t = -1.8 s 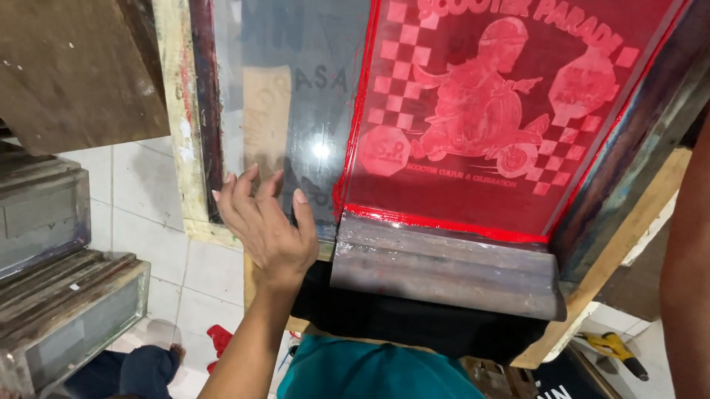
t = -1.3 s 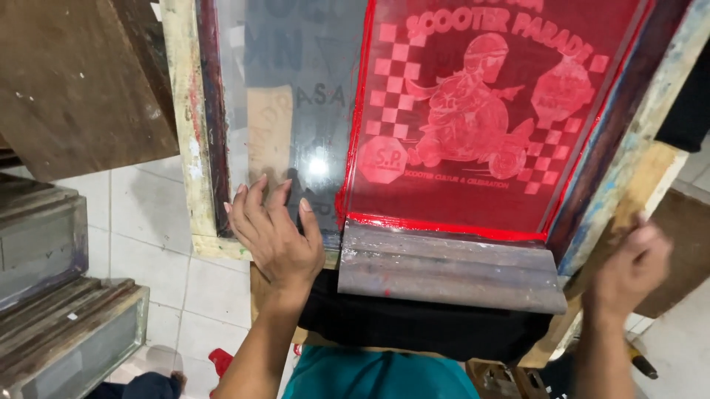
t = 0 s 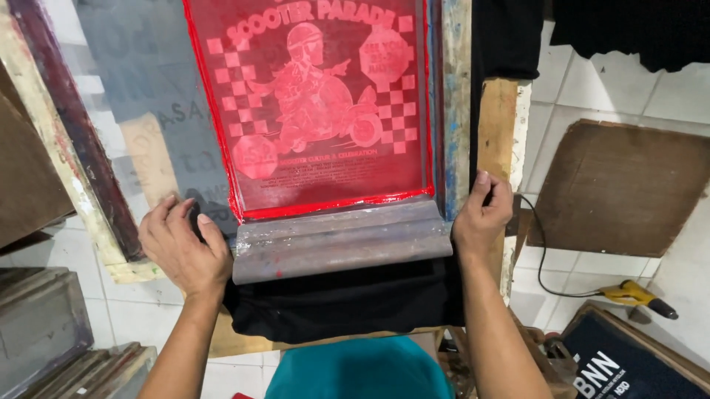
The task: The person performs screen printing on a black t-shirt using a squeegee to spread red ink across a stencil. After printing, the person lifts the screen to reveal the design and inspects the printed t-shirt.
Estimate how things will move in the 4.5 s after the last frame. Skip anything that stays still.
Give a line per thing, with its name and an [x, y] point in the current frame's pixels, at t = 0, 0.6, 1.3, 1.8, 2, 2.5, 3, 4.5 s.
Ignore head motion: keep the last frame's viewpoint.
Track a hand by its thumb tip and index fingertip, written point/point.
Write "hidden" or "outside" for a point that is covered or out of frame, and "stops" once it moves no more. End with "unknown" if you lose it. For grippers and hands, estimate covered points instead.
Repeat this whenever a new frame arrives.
gray metal squeegee: [343, 243] [343, 243] [343, 243] [343, 218] [356, 189] [352, 223] [333, 232] [171, 86]
wooden printing screen with red stencil: [250, 100] [247, 100] [246, 101] [251, 105] [239, 116] [223, 116] [215, 108] [181, 107]
left hand: [203, 215]/[191, 203] [200, 217]/[193, 202] [196, 218]/[193, 202] [185, 221]/[186, 205] [179, 220]/[180, 205] [166, 225]/[170, 206] [161, 224]/[167, 205] [162, 231]/[159, 207]
right hand: [486, 174]/[476, 178] [485, 175]/[475, 185] [476, 176]/[483, 175] [336, 236]/[324, 218] [344, 204]/[339, 186] [342, 227]/[329, 218] [324, 239]/[313, 230] [140, 116]/[165, 120]

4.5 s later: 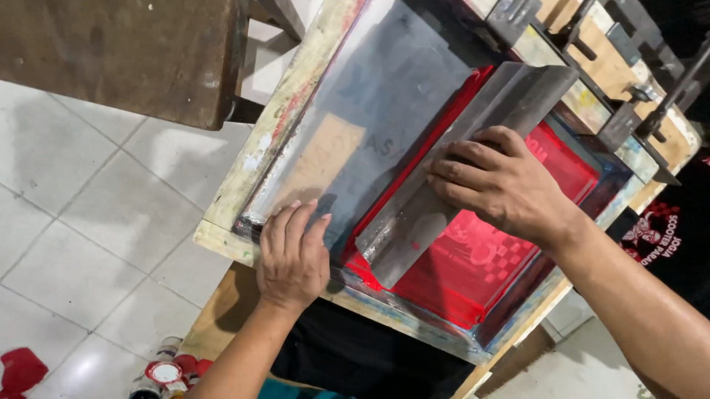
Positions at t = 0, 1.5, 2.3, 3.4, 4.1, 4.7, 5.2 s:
gray metal squeegee: [460, 168] [458, 258] [563, 272] [494, 245] [530, 254] stops
wooden printing screen with red stencil: [433, 172] [453, 180] [442, 178] [429, 167] [444, 162] stops
left hand: [316, 238]/[327, 215] [320, 239]/[325, 212] [319, 230]/[326, 211] [330, 237]/[328, 212] [337, 239]/[332, 215] stops
right hand: [450, 187]/[433, 183] [458, 273]/[470, 257] [543, 271]/[560, 288] [482, 271]/[531, 240] [534, 278]/[571, 255] [530, 274]/[566, 251] [528, 267]/[567, 250]

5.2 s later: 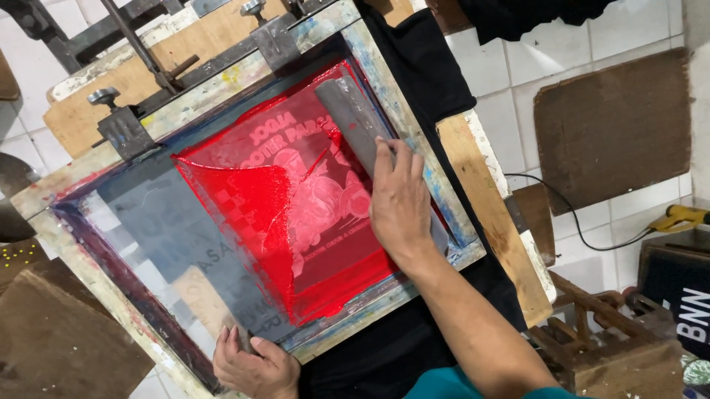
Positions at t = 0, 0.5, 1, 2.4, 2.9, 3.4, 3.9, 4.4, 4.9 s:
gray metal squeegee: [380, 163] [386, 157] [356, 206] [258, 89] [284, 115] [315, 242] [296, 221] [261, 126] [279, 143]
wooden printing screen with red stencil: [257, 203] [254, 204] [249, 201] [252, 217] [243, 235] [245, 243] [255, 231] [246, 223] [239, 210]
left hand: [249, 339]/[233, 331] [250, 339]/[235, 331] [249, 341]/[232, 332] [246, 343]/[232, 332] [240, 346]/[224, 336] [236, 351]/[221, 337] [244, 350]/[228, 339] [242, 345]/[225, 337] [245, 342]/[226, 333]
right hand: [384, 179]/[380, 141] [394, 176]/[388, 138] [368, 222]/[347, 193] [264, 107]/[240, 90] [289, 120]/[283, 122] [307, 266]/[302, 261] [283, 227]/[277, 228] [244, 122]/[241, 125] [277, 131]/[269, 134]

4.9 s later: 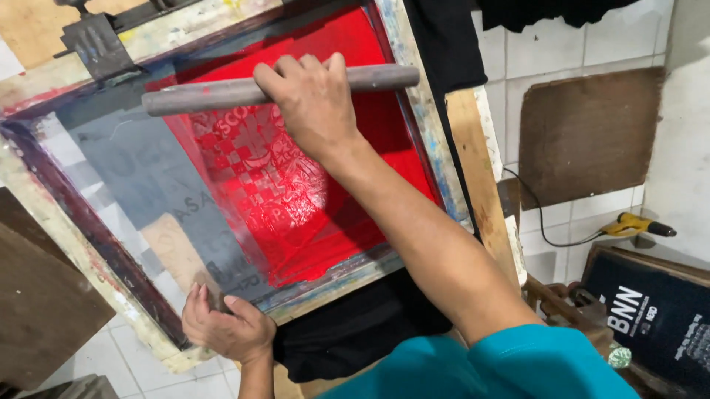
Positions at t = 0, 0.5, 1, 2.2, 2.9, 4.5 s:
gray metal squeegee: [283, 90] [331, 170] [357, 224] [327, 83] [348, 223] [310, 94]
wooden printing screen with red stencil: [227, 161] [232, 168] [235, 177] [243, 178] [241, 188] [232, 196]
right hand: [282, 76]/[273, 78] [336, 166]/[320, 162] [359, 238]/[338, 224] [314, 91]/[317, 90] [352, 227]/[336, 223] [308, 119]/[295, 98]

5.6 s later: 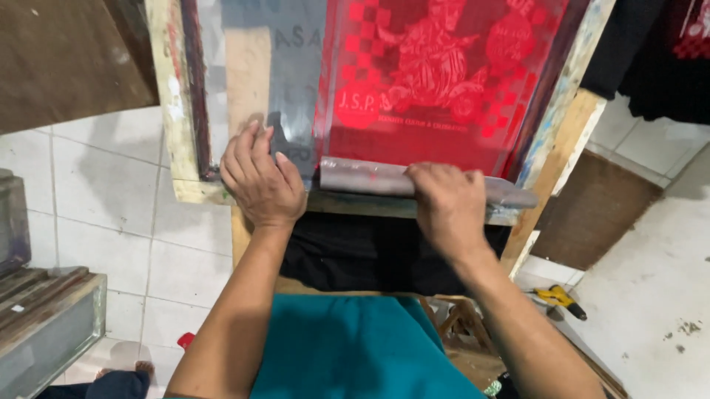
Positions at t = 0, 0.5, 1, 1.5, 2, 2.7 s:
gray metal squeegee: [425, 185] outside [473, 51] [435, 152] [421, 196] [422, 206]
wooden printing screen with red stencil: [366, 55] [376, 42] [364, 52] [362, 59] [374, 56] [369, 45]
left hand: [277, 154]/[267, 127] [273, 155]/[263, 129] [274, 152]/[264, 127] [275, 151]/[266, 125] [283, 149]/[271, 124] [171, 143]/[189, 162]
right hand: [415, 179]/[405, 175] outside unknown

